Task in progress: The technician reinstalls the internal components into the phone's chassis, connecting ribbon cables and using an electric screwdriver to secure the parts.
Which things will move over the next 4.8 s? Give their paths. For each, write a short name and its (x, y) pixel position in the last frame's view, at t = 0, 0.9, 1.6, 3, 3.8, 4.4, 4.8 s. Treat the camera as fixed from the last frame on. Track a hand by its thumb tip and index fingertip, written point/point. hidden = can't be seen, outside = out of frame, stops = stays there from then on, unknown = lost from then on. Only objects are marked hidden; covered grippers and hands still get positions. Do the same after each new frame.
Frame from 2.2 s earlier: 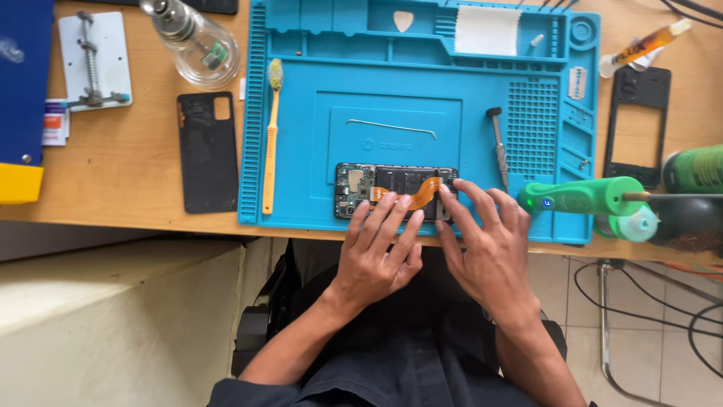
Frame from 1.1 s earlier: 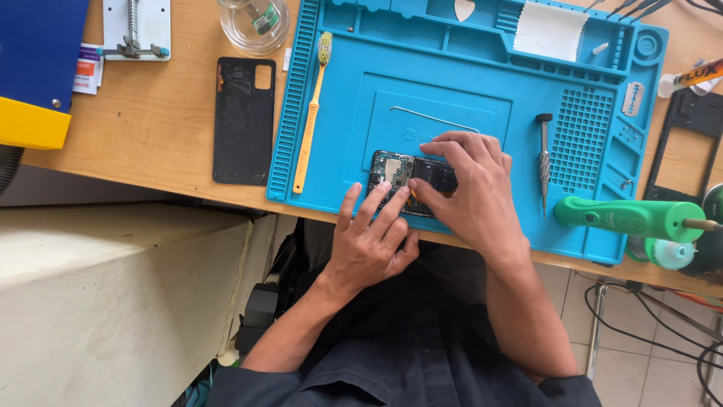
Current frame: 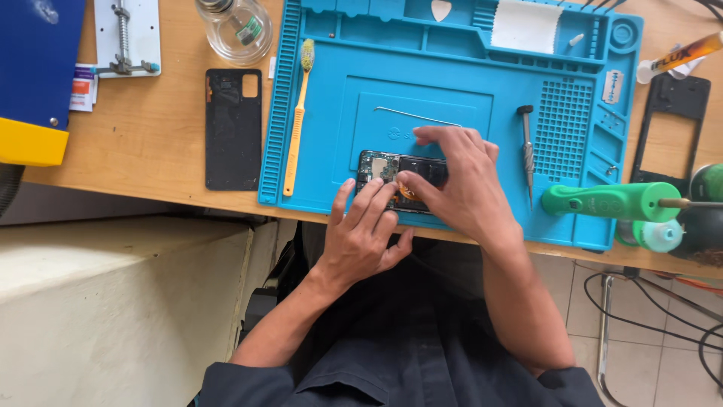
thin white antenna cable: (417, 116) (417, 116) (417, 116) (438, 121) (447, 120) (455, 163) (454, 163)
green soldering iron: (616, 201) (616, 201) (616, 201) outside outside stops
left hand: (416, 229)/(391, 218) (415, 226)/(393, 215) (414, 133)/(412, 118) (424, 119)/(420, 111) (438, 119)/(426, 115) (444, 159)/(435, 155) (442, 157)/(432, 153)
right hand: (404, 181)/(414, 135) (416, 225)/(468, 173) (455, 221)/(480, 195) outside outside (477, 201)/(485, 179) (471, 202)/(482, 178)

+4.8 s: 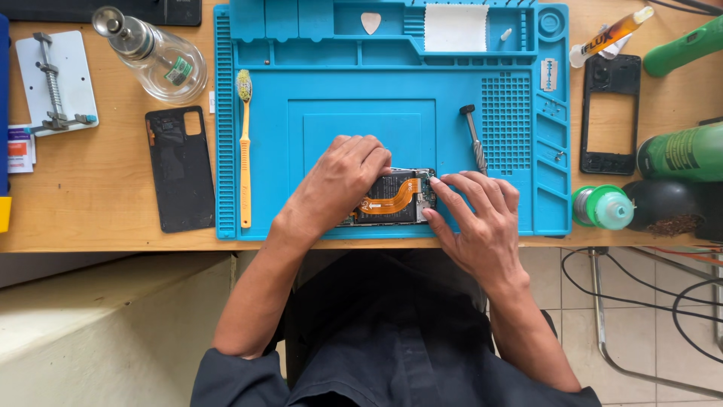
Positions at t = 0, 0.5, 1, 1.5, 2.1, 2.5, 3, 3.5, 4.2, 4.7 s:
thin white antenna cable: (404, 170) (403, 168) (401, 166) (402, 166) (400, 166) (404, 167) (414, 168) stops
left hand: (391, 166)/(381, 164) (391, 164)/(379, 162) (391, 164)/(379, 163) (390, 163)/(379, 162) (392, 164)/(379, 162) (407, 173)/(418, 174) stops

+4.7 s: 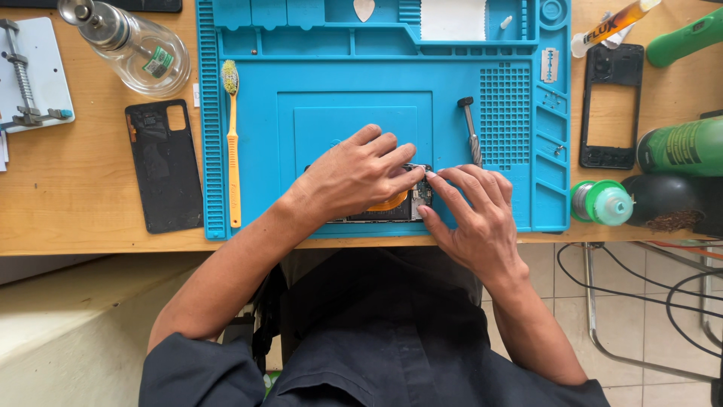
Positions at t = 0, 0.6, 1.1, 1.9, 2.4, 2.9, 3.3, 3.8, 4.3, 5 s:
thin white antenna cable: (413, 165) (415, 165) (394, 165) (372, 164) (382, 167) (370, 167) (366, 167) (358, 167) (331, 167) (331, 166)
opened phone with orange ribbon cable: (378, 206) (379, 206) (374, 195) (368, 194) (372, 195) (368, 195) (365, 196) (361, 195) (344, 195) (343, 195)
left hand: (405, 170)/(410, 174) (406, 171)/(413, 174) (380, 166)/(383, 160) (349, 168)/(344, 157) (363, 166)/(355, 166) (348, 185)/(346, 161) (330, 191)/(331, 160) (314, 189)/(322, 169) stops
right hand: (422, 204)/(428, 178) (419, 204)/(427, 179) (419, 206)/(427, 175) (413, 207)/(423, 173) (410, 204)/(419, 175) (408, 200)/(416, 173) (402, 198)/(409, 172) (386, 197)/(392, 170) (337, 202)/(339, 172) (336, 200)/(338, 171)

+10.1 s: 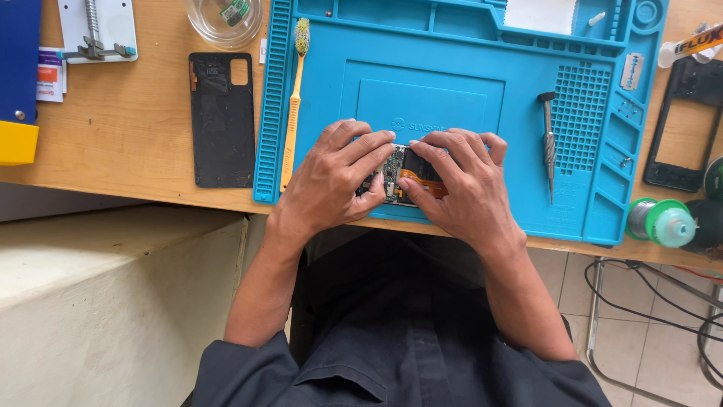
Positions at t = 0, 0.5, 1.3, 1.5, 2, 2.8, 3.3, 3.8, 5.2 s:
thin white antenna cable: (402, 145) (403, 145) (401, 145) (401, 146) (401, 145) (401, 145) (402, 146) (402, 146) (426, 148)
right hand: (398, 177)/(411, 147) (392, 179)/(399, 153) (393, 180)/(397, 152) (392, 180)/(396, 155) (393, 179)/(399, 155) (393, 182)/(398, 154) (393, 184)/(400, 154) (391, 181)/(397, 155) (435, 160)/(444, 124)

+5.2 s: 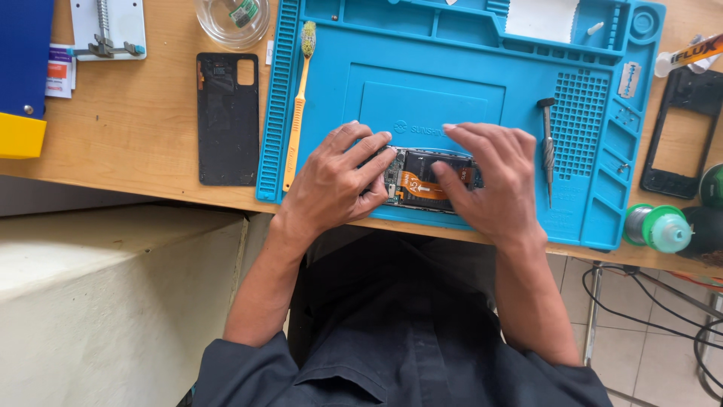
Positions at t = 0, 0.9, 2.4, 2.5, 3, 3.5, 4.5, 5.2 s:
thin white antenna cable: (427, 150) (406, 149) (421, 151) (429, 152) (434, 154) (439, 154) (439, 154) (409, 150)
metal tweezers: hidden hidden hidden hidden hidden hidden outside (485, 150)
right hand: (436, 162)/(446, 127) (409, 174)/(414, 156) (440, 170)/(439, 159) (448, 170)/(448, 160) (476, 176)/(476, 164) (611, 104)/(623, 86) outside (422, 152)/(430, 145)

